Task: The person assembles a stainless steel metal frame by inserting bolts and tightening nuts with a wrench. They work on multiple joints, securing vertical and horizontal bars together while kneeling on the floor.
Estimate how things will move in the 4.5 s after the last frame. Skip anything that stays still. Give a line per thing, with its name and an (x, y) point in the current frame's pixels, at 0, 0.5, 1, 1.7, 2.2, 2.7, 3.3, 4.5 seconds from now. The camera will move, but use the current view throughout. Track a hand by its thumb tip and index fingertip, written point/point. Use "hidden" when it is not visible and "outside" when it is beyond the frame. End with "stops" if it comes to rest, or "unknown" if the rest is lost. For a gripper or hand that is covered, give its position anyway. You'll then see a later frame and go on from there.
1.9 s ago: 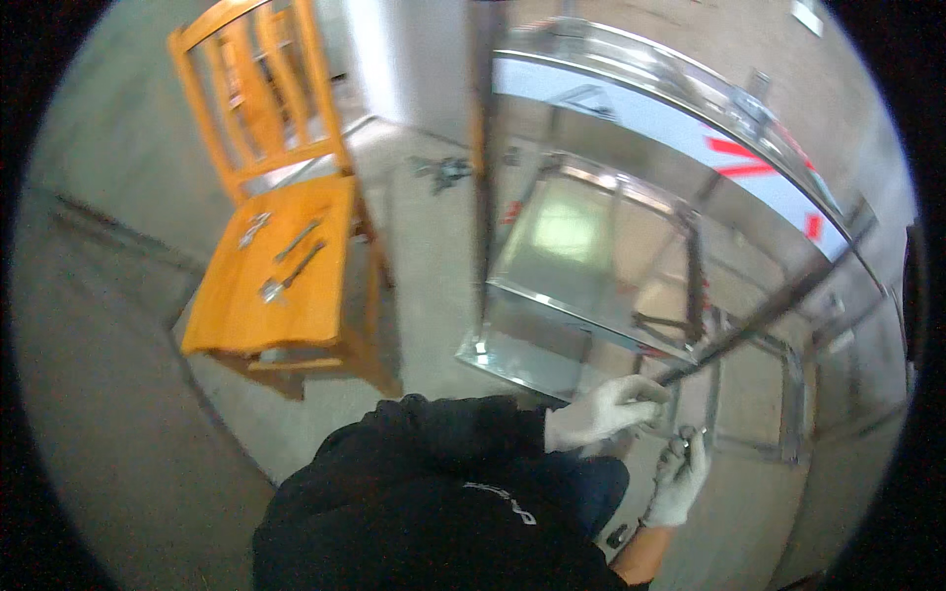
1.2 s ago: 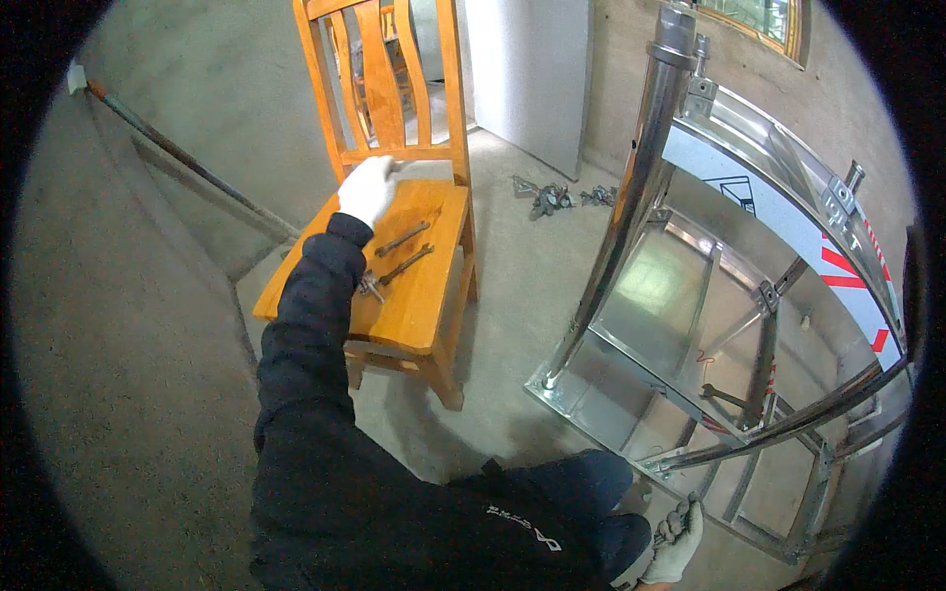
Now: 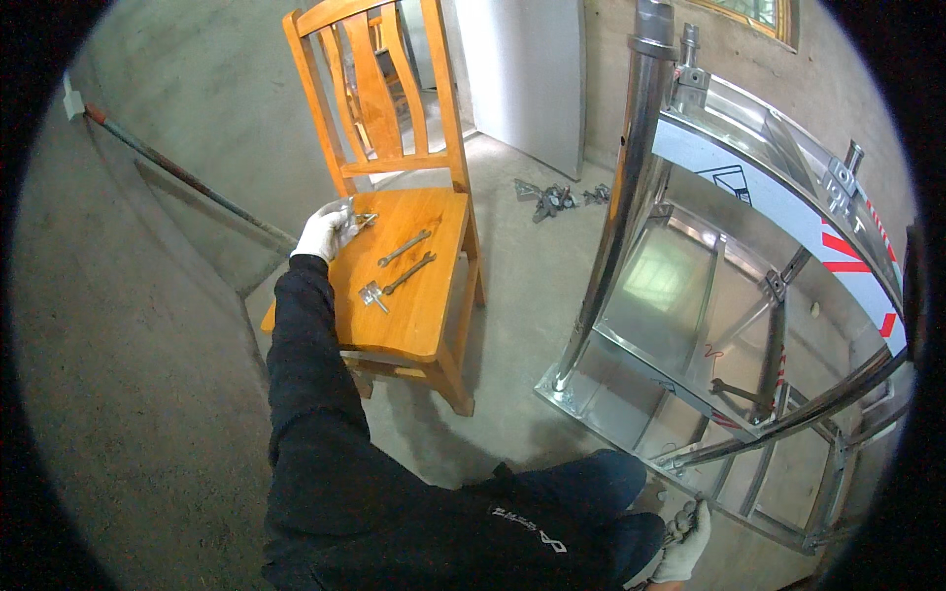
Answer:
long steel bolt: (344, 217) (630, 480) (632, 478) (659, 500) (657, 498) (642, 483) (647, 478) (846, 470)
steel nuts and washers: (364, 222) (364, 222) (364, 222) (357, 231) (354, 236) (352, 224) (364, 216) (861, 227)
left hand: (344, 213)/(348, 202) (604, 488)/(622, 479) (626, 488)/(651, 469) (393, 175)/(390, 154) (351, 246)/(350, 238) (345, 227)/(345, 220) (362, 215)/(361, 208) (837, 220)/(847, 227)
right hand: (705, 508)/(699, 506) (634, 491)/(626, 494) (632, 496)/(627, 485) (670, 513)/(664, 520) (670, 510)/(662, 507) (647, 497)/(639, 488) (649, 494)/(643, 489) (839, 499)/(847, 490)

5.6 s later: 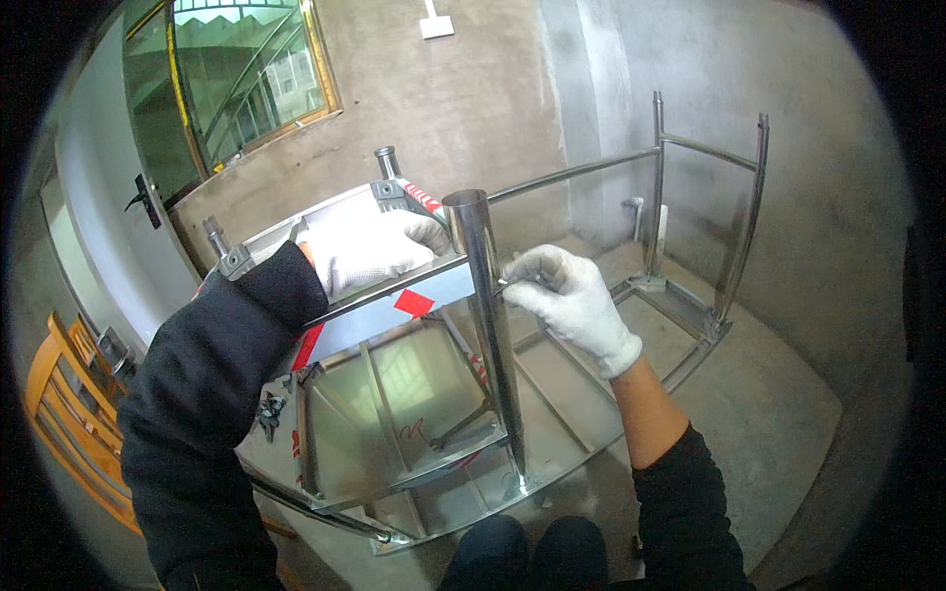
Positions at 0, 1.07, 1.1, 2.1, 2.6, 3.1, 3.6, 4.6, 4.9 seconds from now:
long steel bolt: (503, 282) (524, 379) (526, 389) (509, 434) (533, 289) (504, 283) (494, 281) stops
left hand: (426, 271)/(434, 267) (478, 418)/(496, 410) (482, 416)/(501, 411) (513, 440)/(514, 424) (430, 248)/(415, 227) (458, 296)/(441, 273) (445, 284)/(436, 266) (456, 302)/(448, 264) (448, 263)/(446, 254)
right hand: (510, 293)/(509, 280) (546, 396)/(551, 381) (546, 404)/(550, 388) (524, 446)/(525, 430) (558, 305)/(566, 297) (512, 289)/(520, 284) (494, 289)/(500, 284) stops

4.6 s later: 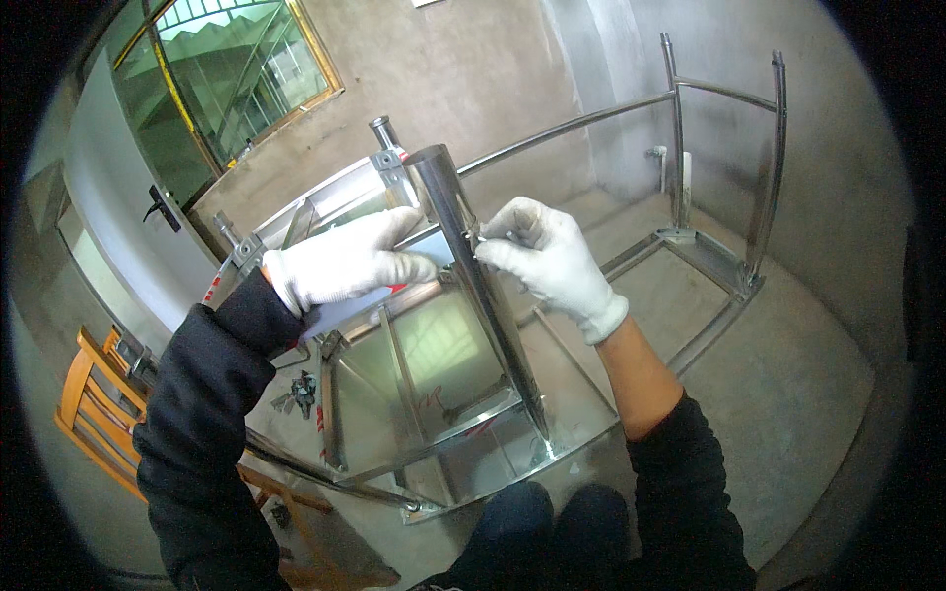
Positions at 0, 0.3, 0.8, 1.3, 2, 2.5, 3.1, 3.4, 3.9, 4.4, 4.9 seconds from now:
left hand: (436, 263)/(436, 225) (425, 224)/(432, 215) (428, 223)/(436, 215) (421, 236)/(429, 221) (426, 230)/(434, 229) (434, 228)/(445, 237) (438, 243)/(446, 230) (435, 242)/(439, 242) (425, 307)/(431, 293) (449, 297)/(458, 278) (476, 295)/(475, 292)
right hand: (480, 251)/(489, 242) (484, 246)/(490, 243) (482, 243)/(490, 239) (485, 251)/(489, 242) (488, 245)/(496, 243) (494, 244)/(501, 242) (493, 246)/(504, 241) (487, 257)/(492, 250) (497, 335)/(489, 325) (530, 343)/(522, 322) (564, 342)/(572, 330)

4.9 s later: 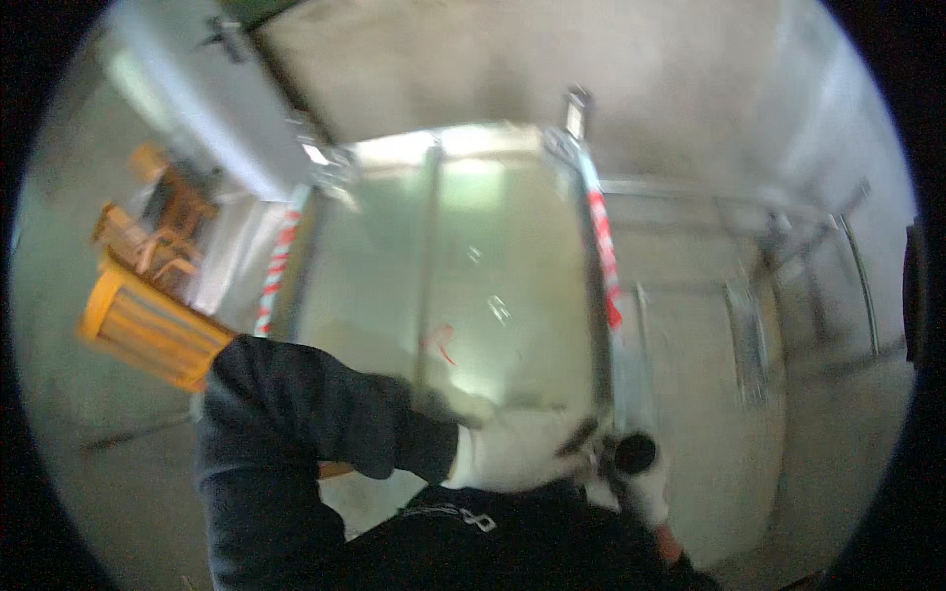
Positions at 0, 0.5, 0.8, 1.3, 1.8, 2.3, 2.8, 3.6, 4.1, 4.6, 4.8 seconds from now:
long steel bolt: hidden hidden hidden hidden hidden hidden hidden (602, 476) (592, 453) (608, 452) hidden
left hand: (578, 465)/(576, 430) (573, 469)/(575, 436) (573, 464)/(574, 434) (565, 472)/(568, 455) (553, 486)/(565, 462) (557, 475)/(579, 446) (560, 472)/(580, 439) (546, 459)/(565, 435) (520, 453)/(543, 427) (546, 461)/(562, 438) (545, 463)/(559, 436)
right hand: (604, 457)/(614, 444) (611, 475)/(629, 449) (618, 474)/(634, 449) (620, 479)/(641, 459) (623, 489)/(637, 482) (615, 491)/(634, 481) (618, 485)/(636, 473) (589, 473)/(597, 462) (576, 465)/(590, 447) (597, 471)/(602, 448) (597, 473)/(604, 445)

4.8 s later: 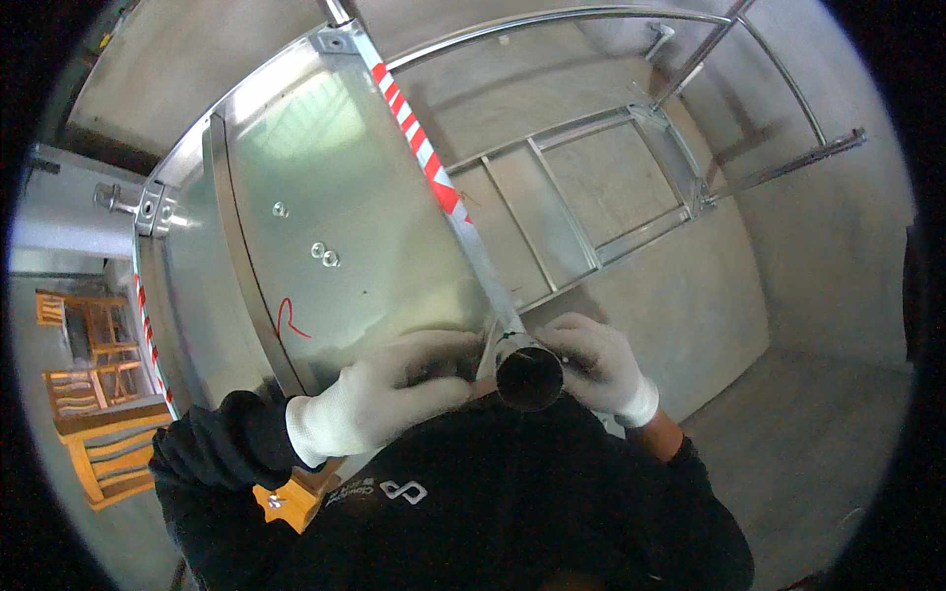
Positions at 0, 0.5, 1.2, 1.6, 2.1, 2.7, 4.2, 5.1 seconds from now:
left hand: (460, 398)/(473, 354) (466, 418)/(490, 344) (476, 419)/(480, 334) (486, 421)/(487, 328) (489, 415)/(498, 333) (484, 417)/(493, 351) (479, 424)/(487, 342) (460, 425)/(479, 346)
right hand: (544, 373)/(536, 341) (565, 383)/(554, 360) (559, 383)/(551, 357) (558, 383)/(552, 351) (559, 385)/(563, 354) (562, 378)/(561, 354) (557, 379)/(555, 363) (530, 374)/(533, 363)

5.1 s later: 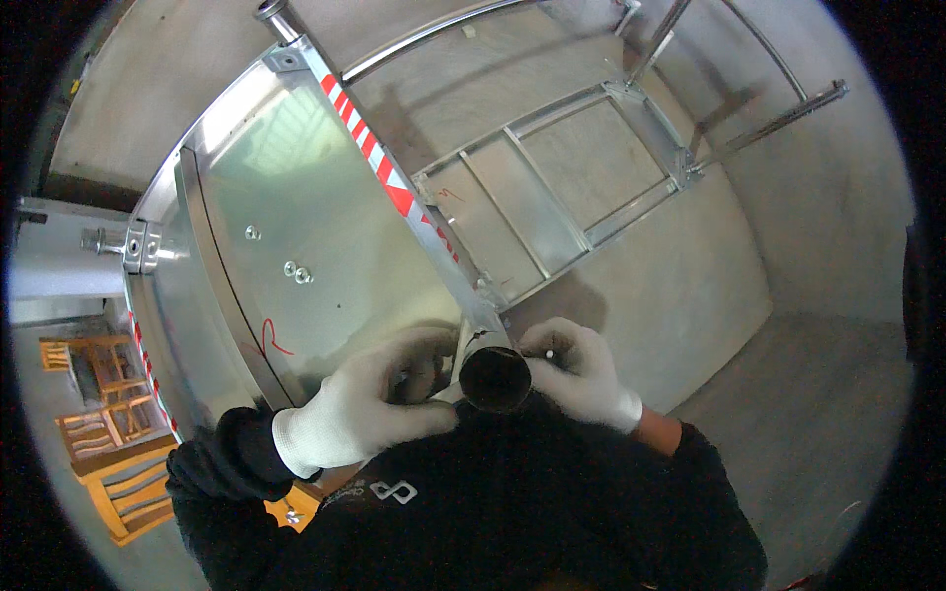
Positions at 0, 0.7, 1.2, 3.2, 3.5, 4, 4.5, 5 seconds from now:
left hand: (447, 426)/(459, 344) (440, 424)/(431, 358) (449, 433)/(427, 346) (488, 412)/(467, 377) (465, 416)/(459, 353) (469, 421)/(499, 330) (496, 374)/(492, 348) (473, 401)/(434, 340)
right hand: (517, 367)/(520, 355) (501, 388)/(507, 357) (508, 385)/(488, 327) (547, 356)/(539, 320) (542, 372)/(526, 333) (516, 365)/(506, 323) (473, 370)/(466, 318) (500, 370)/(496, 326)

